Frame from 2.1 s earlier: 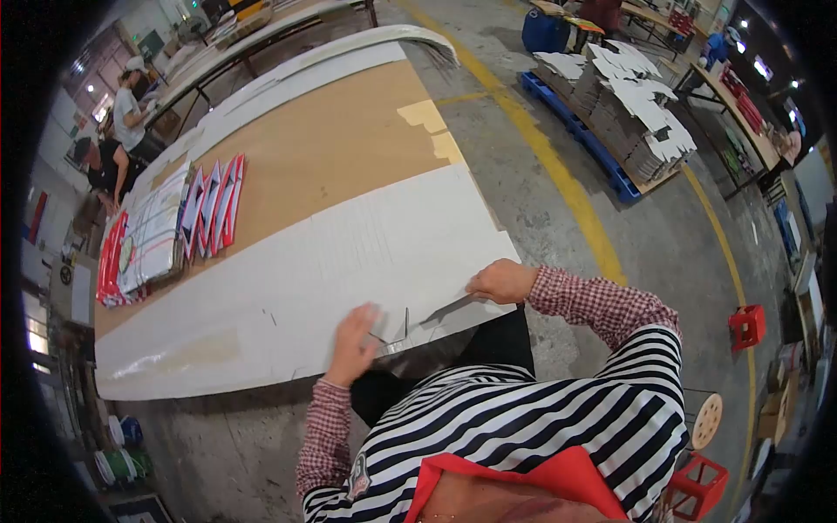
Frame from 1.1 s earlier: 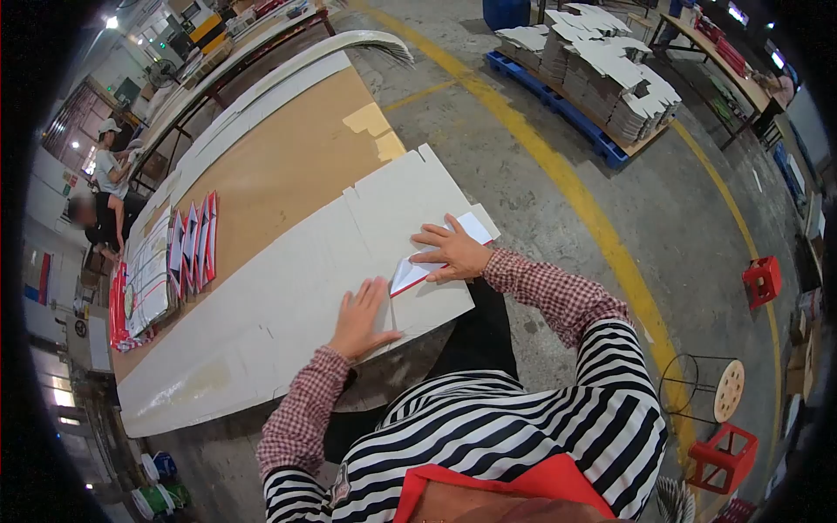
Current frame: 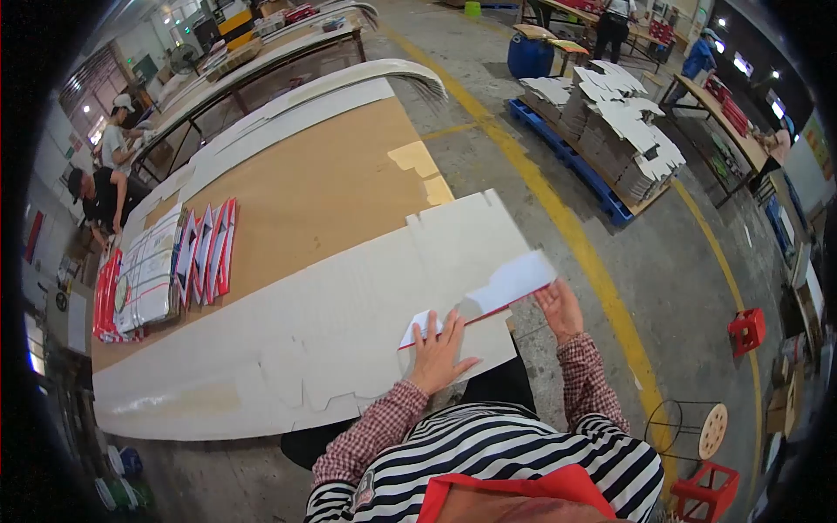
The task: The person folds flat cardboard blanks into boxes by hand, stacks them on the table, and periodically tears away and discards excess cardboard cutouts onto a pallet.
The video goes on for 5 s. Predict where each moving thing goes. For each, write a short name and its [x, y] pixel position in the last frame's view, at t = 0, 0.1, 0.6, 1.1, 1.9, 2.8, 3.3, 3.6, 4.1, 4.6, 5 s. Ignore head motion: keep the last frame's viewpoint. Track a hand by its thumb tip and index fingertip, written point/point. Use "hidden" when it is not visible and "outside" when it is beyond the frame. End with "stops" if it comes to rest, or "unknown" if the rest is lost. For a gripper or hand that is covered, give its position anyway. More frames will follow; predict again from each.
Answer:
red and white cardboard box blank: [425, 288] [429, 293] [381, 297] [380, 304] [374, 299] [397, 287] [400, 284] [399, 283] [400, 282] [337, 228] [286, 250]
left hand: [477, 362]/[462, 320] [484, 360]/[474, 315] [385, 370]/[368, 337] [373, 349]/[372, 336] [327, 390]/[326, 370] [376, 346]/[348, 311] [382, 341]/[359, 308] [378, 335]/[365, 308] [362, 329]/[354, 304] [331, 313]/[308, 294] [326, 329]/[295, 314]
right hand: [534, 282]/[549, 261] [521, 279]/[529, 259] [441, 305]/[403, 291] [435, 299]/[421, 265] [374, 349]/[359, 334] [395, 349]/[369, 325] [396, 348]/[381, 310] [394, 347]/[379, 311] [459, 284]/[462, 267] [353, 265]/[359, 235] [313, 216]/[308, 202]

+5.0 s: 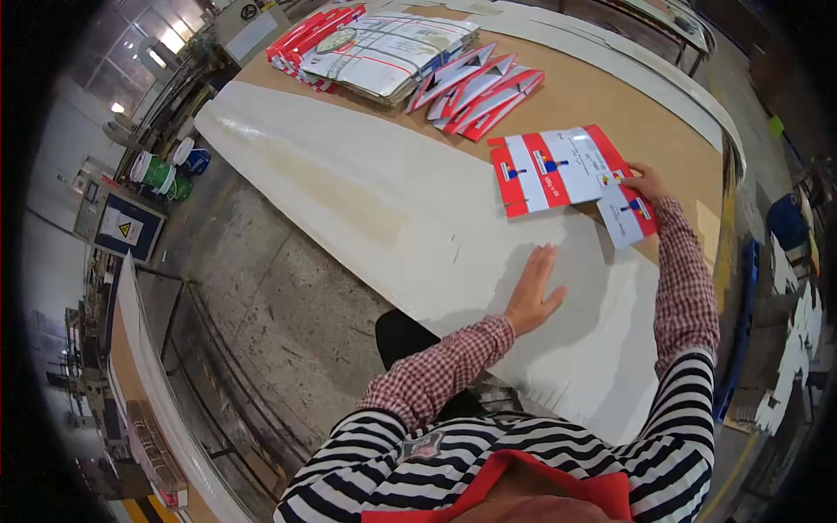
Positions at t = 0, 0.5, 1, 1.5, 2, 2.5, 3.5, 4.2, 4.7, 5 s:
red and white cardboard box blank: [573, 177] [508, 115] [515, 115] [517, 117] [510, 113] stops
red and white cardboard box blank: hidden hidden hidden hidden hidden [586, 334] [598, 339] [615, 361] [614, 342] [637, 355]
left hand: [565, 290]/[553, 248] [570, 299]/[554, 251] [569, 300]/[561, 258] [567, 306]/[559, 262] [567, 301]/[562, 264] [558, 294]/[566, 277] [593, 392]/[615, 379] [587, 394]/[601, 375] [601, 430]/[631, 396] [614, 451]/[651, 407]
right hand: [621, 180]/[623, 163] [507, 113]/[518, 115] [513, 135]/[533, 136] [510, 130]/[527, 117] [512, 147]/[524, 132] [611, 456]/[636, 400] [652, 436]/[661, 418] [623, 434]/[640, 400] [681, 440]/[697, 434] [674, 405]/[698, 392]

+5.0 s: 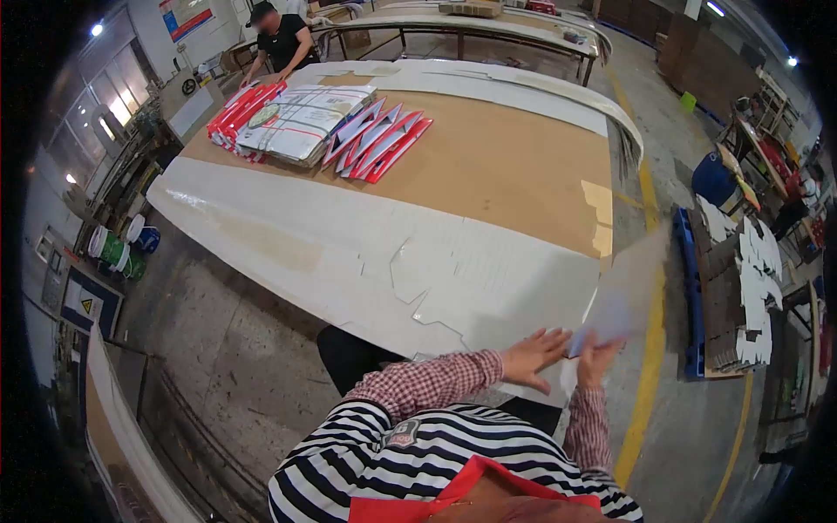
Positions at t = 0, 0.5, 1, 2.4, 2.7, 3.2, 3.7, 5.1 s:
red and white cardboard box blank: [530, 301] [523, 283] [517, 277] [511, 281] [515, 283] [534, 282] [533, 281] [427, 152]
left hand: [545, 390]/[565, 342] [470, 338]/[477, 321] [446, 297]/[443, 286] [413, 279]/[384, 259] [432, 278]/[417, 266] [478, 316]/[481, 265] [484, 304]/[491, 275] [442, 261]/[427, 240]
right hand: [588, 334]/[608, 316] [551, 325]/[556, 288] [524, 327]/[528, 305] [471, 323]/[468, 297] [470, 324]/[468, 299] [502, 323]/[507, 286] [492, 328]/[504, 291] [452, 160]/[457, 148]

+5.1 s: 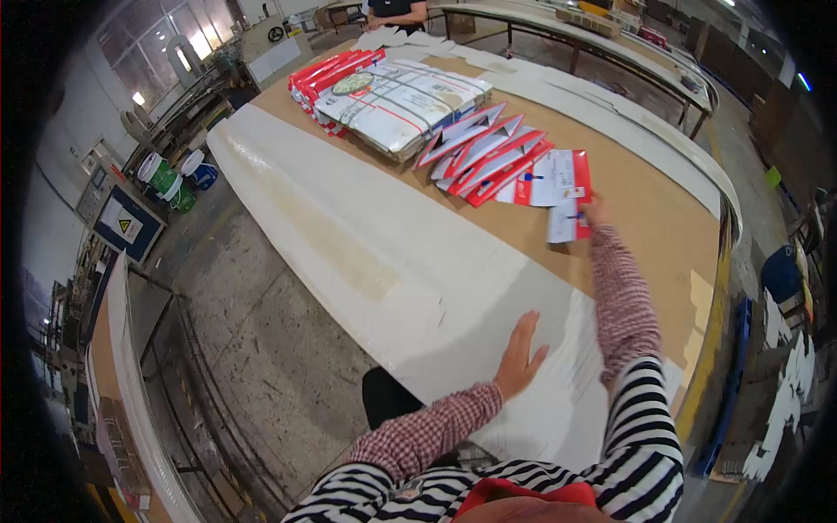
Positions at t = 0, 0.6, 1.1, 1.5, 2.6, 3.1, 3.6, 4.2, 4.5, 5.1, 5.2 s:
red and white cardboard box blank: [549, 187] [520, 191] [520, 191] [520, 191] [520, 191] [520, 191] hidden hidden hidden hidden hidden
red and white cardboard box blank: hidden hidden hidden hidden hidden hidden [540, 425] [526, 416] [532, 415] [534, 409] [535, 408]
left hand: [545, 347]/[535, 315] [548, 354]/[541, 323] outside unknown
right hand: [573, 205]/[580, 191] [749, 305]/[729, 207] unknown

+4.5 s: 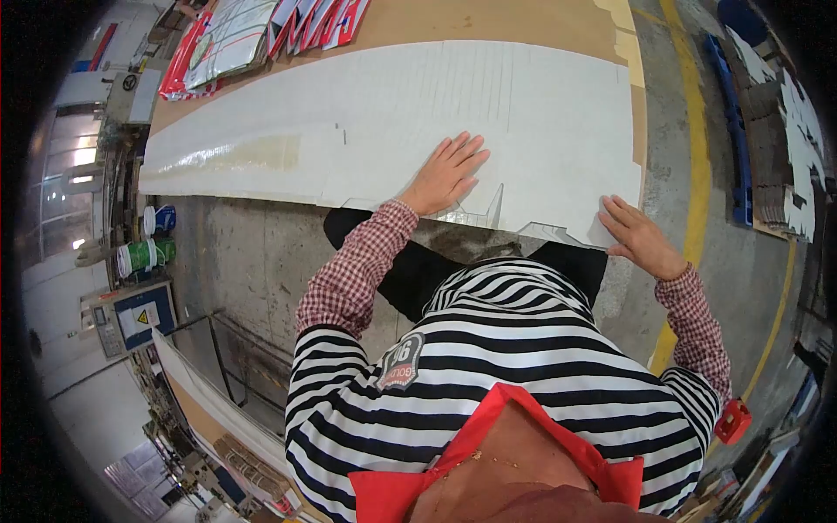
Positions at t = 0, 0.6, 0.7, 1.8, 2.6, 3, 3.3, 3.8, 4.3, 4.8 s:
red and white cardboard box blank: [490, 150] [490, 146] [491, 144] [480, 130] [507, 140] [479, 131] [472, 125] [466, 103] [473, 88] [464, 94]
left hand: [472, 179]/[485, 151] [482, 203]/[486, 152] [483, 206]/[487, 151] [538, 194]/[550, 157] [511, 220]/[509, 152] [541, 251]/[558, 176] [533, 252]/[556, 157] [413, 170]/[420, 146] [374, 155]/[369, 139] [343, 167]/[338, 133]
right hand: [612, 255]/[603, 212] [625, 247]/[606, 214] [627, 242]/[608, 213] [584, 187]/[599, 144] [561, 233]/[568, 170] [682, 224]/[707, 214] [570, 154]/[584, 110] [540, 136]/[561, 79] [468, 159]/[472, 129] [413, 167]/[409, 134]

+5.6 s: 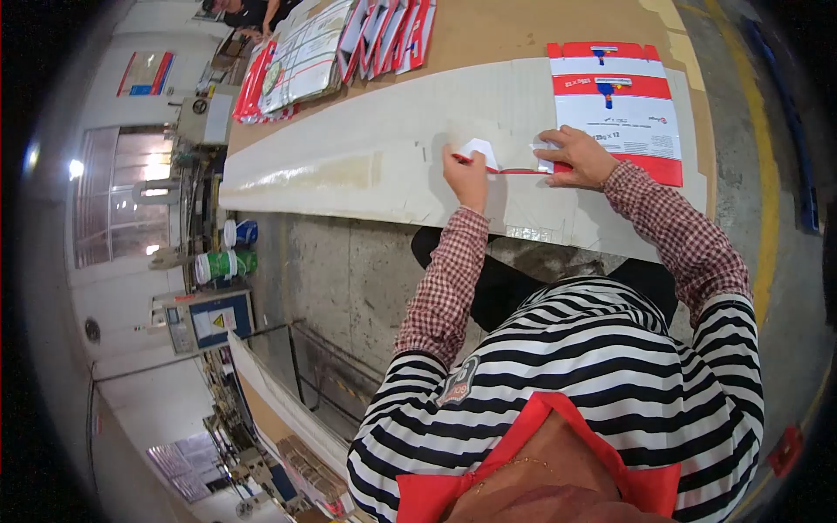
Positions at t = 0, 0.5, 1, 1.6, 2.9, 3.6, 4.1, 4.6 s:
red and white cardboard box blank: [588, 118] [608, 113] [601, 113] [597, 99] [427, 30] stops
white flat cardboard blank: hidden hidden hidden hidden hidden [567, 168] [560, 163] [597, 170]
left hand: [485, 151]/[469, 140] [557, 174]/[538, 116] [558, 162]/[554, 124] [538, 130]/[537, 102] [509, 130]/[488, 115] [525, 134]/[516, 121] [553, 166]/[555, 152] [627, 236]/[642, 212]
right hand: [550, 183]/[542, 153] [582, 176]/[572, 130] [573, 181]/[569, 138] [687, 145]/[676, 136] [488, 53]/[478, 33] [683, 278]/[658, 226] [690, 241]/[668, 211] [715, 266]/[712, 249]

